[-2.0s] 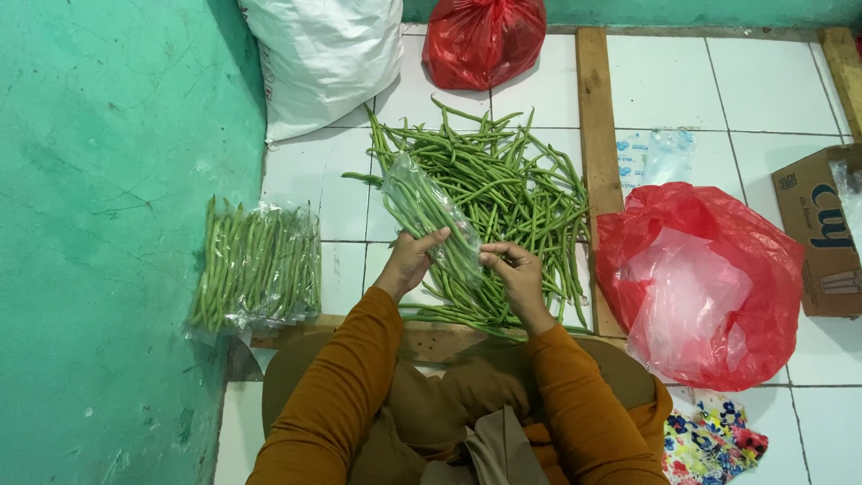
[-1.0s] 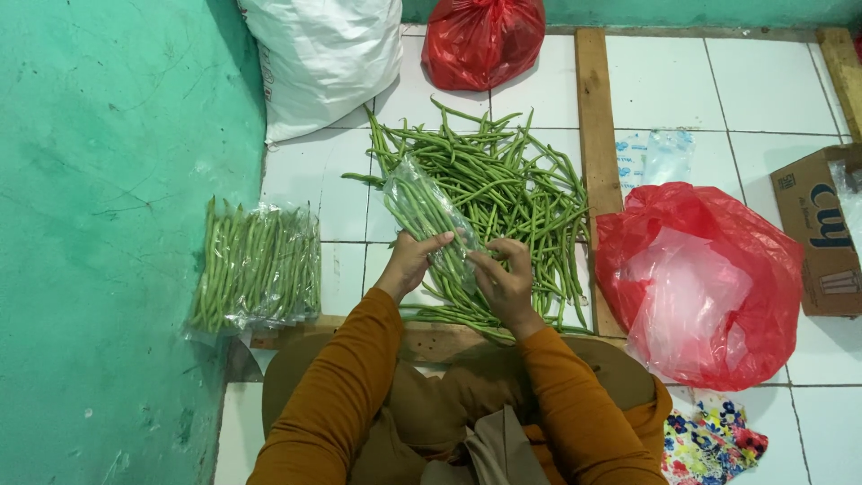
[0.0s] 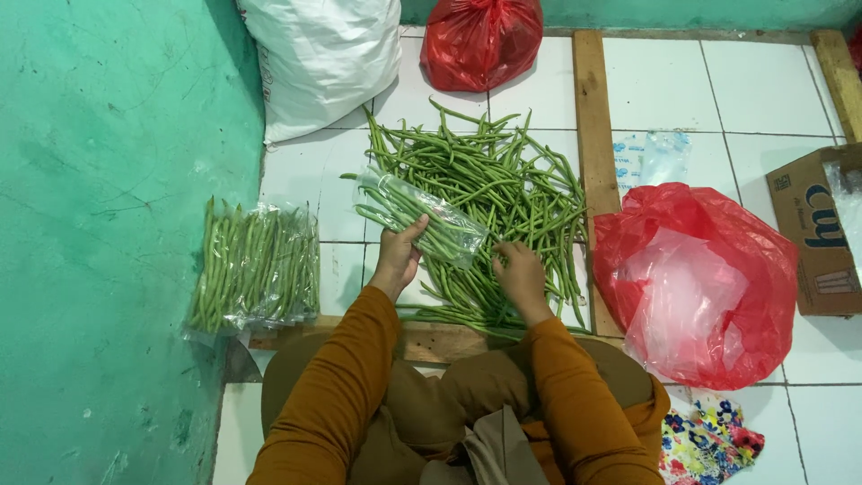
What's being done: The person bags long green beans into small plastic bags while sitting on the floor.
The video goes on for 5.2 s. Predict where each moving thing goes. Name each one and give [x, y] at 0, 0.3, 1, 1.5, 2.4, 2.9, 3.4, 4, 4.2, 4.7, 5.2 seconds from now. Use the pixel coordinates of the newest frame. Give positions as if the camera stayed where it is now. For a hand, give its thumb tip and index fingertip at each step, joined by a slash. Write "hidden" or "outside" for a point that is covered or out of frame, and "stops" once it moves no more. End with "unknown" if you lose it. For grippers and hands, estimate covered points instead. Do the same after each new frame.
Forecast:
clear plastic bag of green beans: [423, 220] [416, 218] [421, 211] [420, 209] [428, 213] [436, 221] [441, 224] [452, 234] [456, 238] stops
long green bean: hidden hidden hidden [522, 240] [525, 218] [479, 227] hidden hidden hidden hidden hidden
left hand: [422, 221]/[416, 215] [409, 215]/[414, 213] [403, 212]/[420, 206] [401, 210]/[415, 205] [407, 213]/[423, 206] [420, 221]/[433, 219] [439, 230]/[445, 230] [470, 242]/[451, 251] [470, 260]/[450, 261] [464, 273]/[454, 272] [465, 273]/[452, 271]
right hand: [496, 258]/[495, 248] [471, 289]/[475, 276] [473, 283]/[482, 269] [526, 238]/[552, 208] [547, 223]/[559, 217] [500, 237]/[504, 226] [494, 242]/[500, 238] [489, 242]/[488, 230] [476, 251]/[484, 232] [469, 258]/[487, 231] [465, 260]/[487, 228]

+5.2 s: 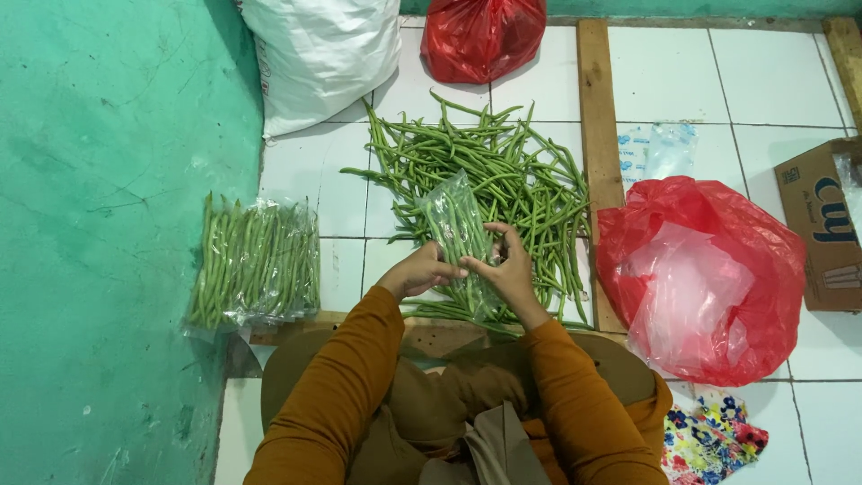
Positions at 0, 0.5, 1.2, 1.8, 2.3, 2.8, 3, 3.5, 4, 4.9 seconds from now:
clear plastic bag of green beans: [461, 237] [458, 237] [423, 208] [422, 207] [426, 209] [427, 212] [424, 210] [419, 207] [422, 210] [433, 215]
long green bean: hidden hidden hidden hidden hidden hidden [465, 258] [543, 221] [523, 224] [512, 230]
left hand: [465, 271]/[452, 268] [464, 268]/[444, 263] [415, 214]/[418, 205] [410, 214]/[417, 207] [415, 215]/[420, 210] [420, 218]/[424, 215] [420, 215]/[423, 215] [410, 213]/[416, 208] [419, 217]/[424, 211] [432, 225]/[432, 214]
right hand: [464, 257]/[487, 225] [462, 258]/[488, 222] [473, 259]/[473, 251] [467, 283]/[471, 272] [469, 282]/[456, 256] [454, 282]/[458, 280] [463, 264]/[467, 265] [533, 222]/[584, 201] [520, 226]/[557, 209] [505, 231]/[527, 225]

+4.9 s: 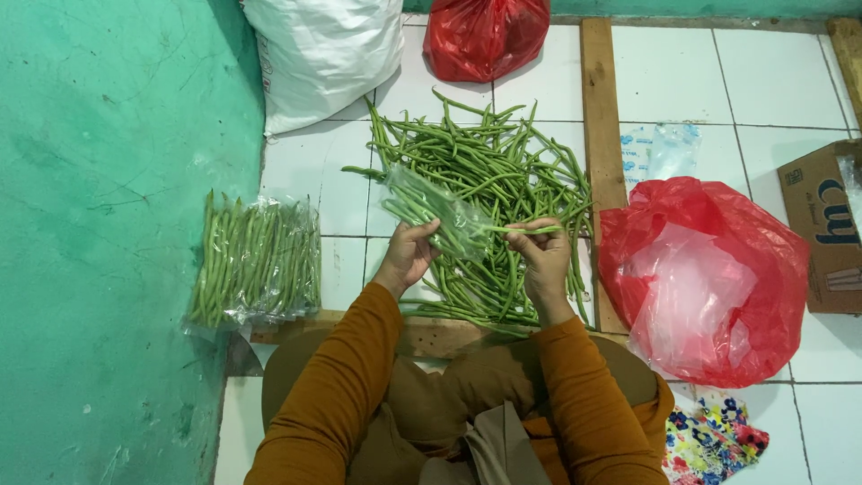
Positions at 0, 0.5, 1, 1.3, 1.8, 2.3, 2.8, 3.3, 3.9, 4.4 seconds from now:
clear plastic bag of green beans: [436, 214] [429, 212] [436, 213] [432, 214] [438, 212] [434, 216] [432, 215] [403, 211] [399, 210] [391, 205]
long green bean: [516, 230] [504, 237] [489, 238] [475, 230] hidden hidden hidden hidden hidden hidden
left hand: [435, 224]/[435, 213] [431, 221]/[425, 214] [451, 232]/[447, 222] [440, 224]/[433, 214] [457, 242]/[448, 244] [450, 232]/[441, 222] [445, 221]/[440, 213] [409, 209]/[398, 205] [401, 209]/[402, 202] [379, 205]/[390, 202]
right hand: [509, 231]/[531, 225] [497, 234]/[512, 229] [500, 235]/[491, 229] [494, 237]/[497, 229] [485, 241]/[487, 238] [482, 246]/[483, 239] [484, 239]/[486, 241] [473, 275]/[477, 265] [494, 276]/[494, 275] [528, 222]/[529, 215]

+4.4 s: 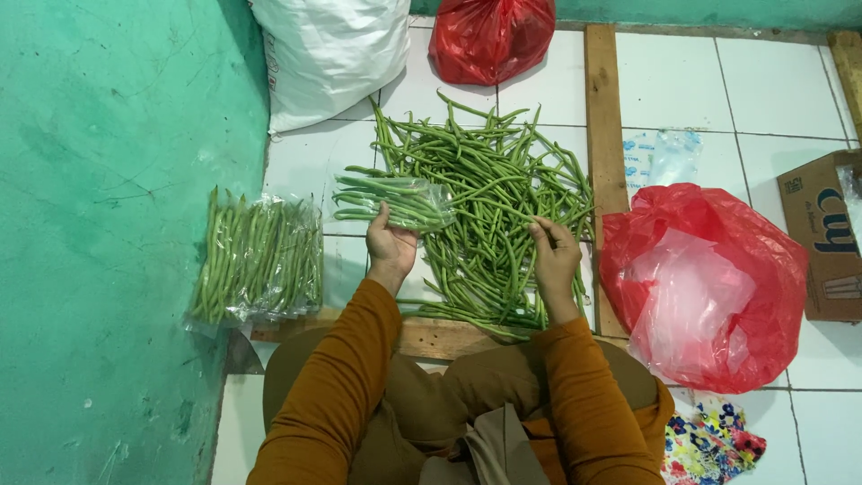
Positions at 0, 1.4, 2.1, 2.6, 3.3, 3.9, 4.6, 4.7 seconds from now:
clear plastic bag of green beans: [396, 203] [426, 206] [430, 209] [447, 216] [456, 238] [479, 234] [477, 261] [478, 258]
left hand: [384, 203]/[395, 200] [445, 218]/[437, 212] [445, 221]/[438, 210] [461, 243]/[456, 230] [447, 231]/[416, 219] [456, 222]/[469, 223] [479, 269]/[477, 243] [474, 261]/[472, 240]
right hand: [533, 223]/[534, 216] [483, 245]/[484, 232] [488, 246]/[488, 235] [488, 244]/[501, 233] [503, 238]/[500, 232] [492, 242]/[486, 238] [516, 227]/[509, 219] [508, 230]/[511, 215]

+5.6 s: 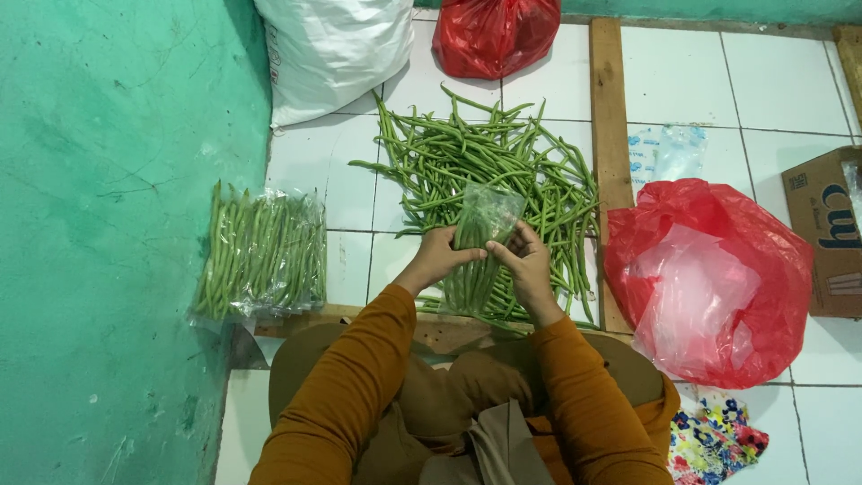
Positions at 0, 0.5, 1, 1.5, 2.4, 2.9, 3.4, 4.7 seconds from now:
clear plastic bag of green beans: [481, 249] [484, 252] [487, 255] [487, 259] [467, 241] [434, 223] [340, 258] [337, 262]
left hand: [490, 253]/[479, 244] [483, 256]/[481, 230] [479, 253]/[479, 227] [479, 256]/[479, 226] [458, 230]/[452, 211] [417, 221]/[417, 197] [364, 222]/[328, 206] [399, 244]/[369, 223]
right hand: [486, 244]/[501, 216] [484, 245]/[503, 211] [488, 245]/[506, 223] [483, 247]/[507, 221] [464, 254]/[483, 254] [427, 240]/[444, 245] [357, 248]/[363, 245] [411, 269]/[408, 254]

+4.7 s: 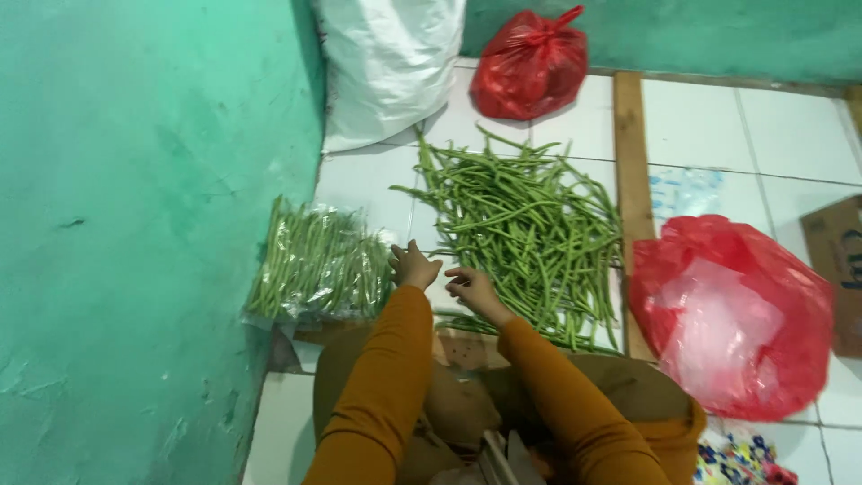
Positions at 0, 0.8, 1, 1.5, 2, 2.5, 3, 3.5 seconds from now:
empty clear plastic bag: hidden hidden hidden [717, 356] [740, 355] [660, 299] [531, 290] [527, 289]
left hand: [441, 263]/[412, 242] [664, 351]/[681, 335] [736, 396]/[742, 368] [750, 415]/[719, 387] [783, 383]/[726, 351] [656, 306]/[642, 297] [542, 285]/[529, 265] [509, 297]/[507, 275]
right hand: [447, 289]/[445, 274] [706, 366]/[714, 354] [703, 380]/[718, 360] [718, 384]/[722, 372] [740, 378]/[733, 374] [667, 362]/[666, 358] [565, 338]/[566, 328] [545, 298]/[557, 275]

